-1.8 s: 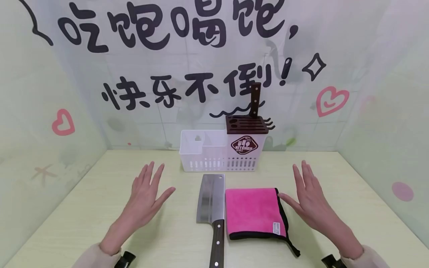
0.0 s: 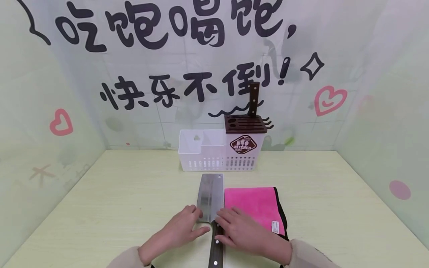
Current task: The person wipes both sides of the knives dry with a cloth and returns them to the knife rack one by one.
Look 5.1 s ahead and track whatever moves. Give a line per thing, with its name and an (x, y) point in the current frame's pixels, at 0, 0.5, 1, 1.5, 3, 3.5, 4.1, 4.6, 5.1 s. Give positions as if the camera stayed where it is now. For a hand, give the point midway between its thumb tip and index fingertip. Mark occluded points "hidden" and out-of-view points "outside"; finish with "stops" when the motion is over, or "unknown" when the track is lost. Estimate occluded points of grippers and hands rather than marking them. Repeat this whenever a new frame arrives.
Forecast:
steel cleaver with dark wooden handle: (212, 205) (212, 205) (212, 205) (211, 205) (209, 197) (209, 199) (210, 194) (212, 184) (214, 175)
left hand: (200, 224) (209, 235) (212, 237) (213, 236) (211, 223) (213, 228) (213, 228) (217, 221) (222, 212)
right hand: (209, 228) (213, 229) (213, 223) (212, 222) (208, 210) (208, 216) (211, 212) (213, 204) (216, 197)

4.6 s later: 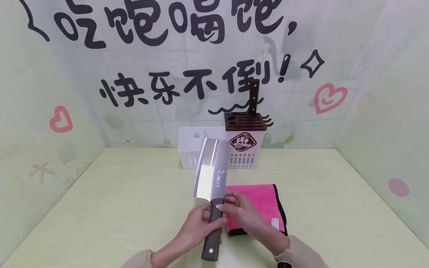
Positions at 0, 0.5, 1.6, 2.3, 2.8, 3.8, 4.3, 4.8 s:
steel cleaver with dark wooden handle: (212, 182) (214, 173) (221, 162) (222, 165) (221, 164) (210, 159) (207, 160) (207, 161)
left hand: (217, 217) (222, 209) (220, 203) (221, 204) (221, 203) (209, 199) (204, 199) (205, 200)
right hand: (213, 201) (215, 195) (218, 183) (214, 185) (214, 184) (221, 209) (234, 226) (233, 213)

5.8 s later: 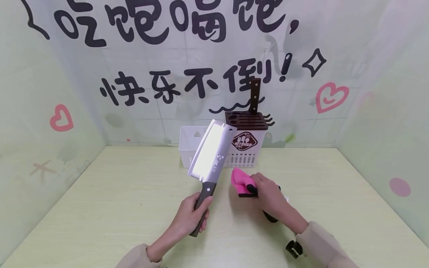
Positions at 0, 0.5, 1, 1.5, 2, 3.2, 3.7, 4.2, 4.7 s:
steel cleaver with dark wooden handle: (210, 162) (211, 165) (217, 167) (220, 167) (221, 166) (219, 164) (218, 164) (220, 162) (223, 165)
pink cloth with black trim: (249, 186) (262, 162) (251, 160) (242, 169) (241, 167) (247, 152) (248, 150) (251, 146) (256, 142)
left hand: (205, 202) (206, 204) (211, 207) (215, 209) (215, 209) (211, 204) stops
right hand: (244, 188) (255, 166) (238, 163) (224, 183) (221, 178) (233, 160) (236, 158) (242, 153) (245, 145)

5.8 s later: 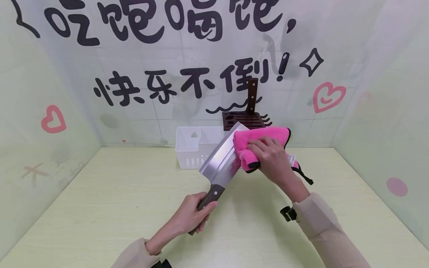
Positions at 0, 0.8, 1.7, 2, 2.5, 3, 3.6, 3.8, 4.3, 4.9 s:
pink cloth with black trim: (257, 144) (245, 158) (242, 164) (244, 163) (250, 156) (256, 148) (262, 144) (264, 142) (265, 142) (256, 149)
right hand: (241, 151) (228, 167) (226, 177) (228, 175) (235, 166) (241, 159) (248, 150) (249, 149) (249, 148) (236, 157)

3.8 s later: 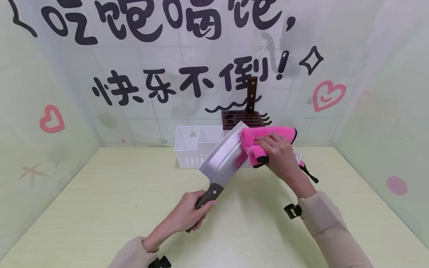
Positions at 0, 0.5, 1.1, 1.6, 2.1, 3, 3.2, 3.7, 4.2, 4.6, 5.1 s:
pink cloth with black trim: (263, 141) (264, 141) (255, 148) (247, 154) (241, 158) (237, 159) (237, 158) (242, 153) (250, 146) (254, 144) (260, 141)
right hand: (249, 149) (248, 147) (235, 156) (227, 164) (222, 170) (219, 172) (220, 170) (224, 163) (230, 155) (234, 152) (243, 147)

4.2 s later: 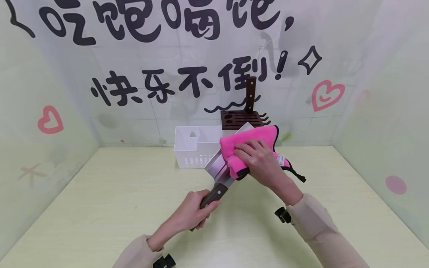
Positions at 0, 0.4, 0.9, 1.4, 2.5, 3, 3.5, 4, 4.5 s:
steel cleaver with dark wooden handle: (223, 167) (224, 166) (225, 166) (223, 166) (218, 165) (219, 160) stops
pink cloth with black trim: (249, 146) (253, 144) (259, 141) (261, 140) (247, 151) (240, 158) (239, 159) (241, 156) (250, 149)
right hand: (229, 155) (233, 152) (242, 147) (243, 147) (227, 160) (221, 170) (221, 172) (224, 168) (233, 160)

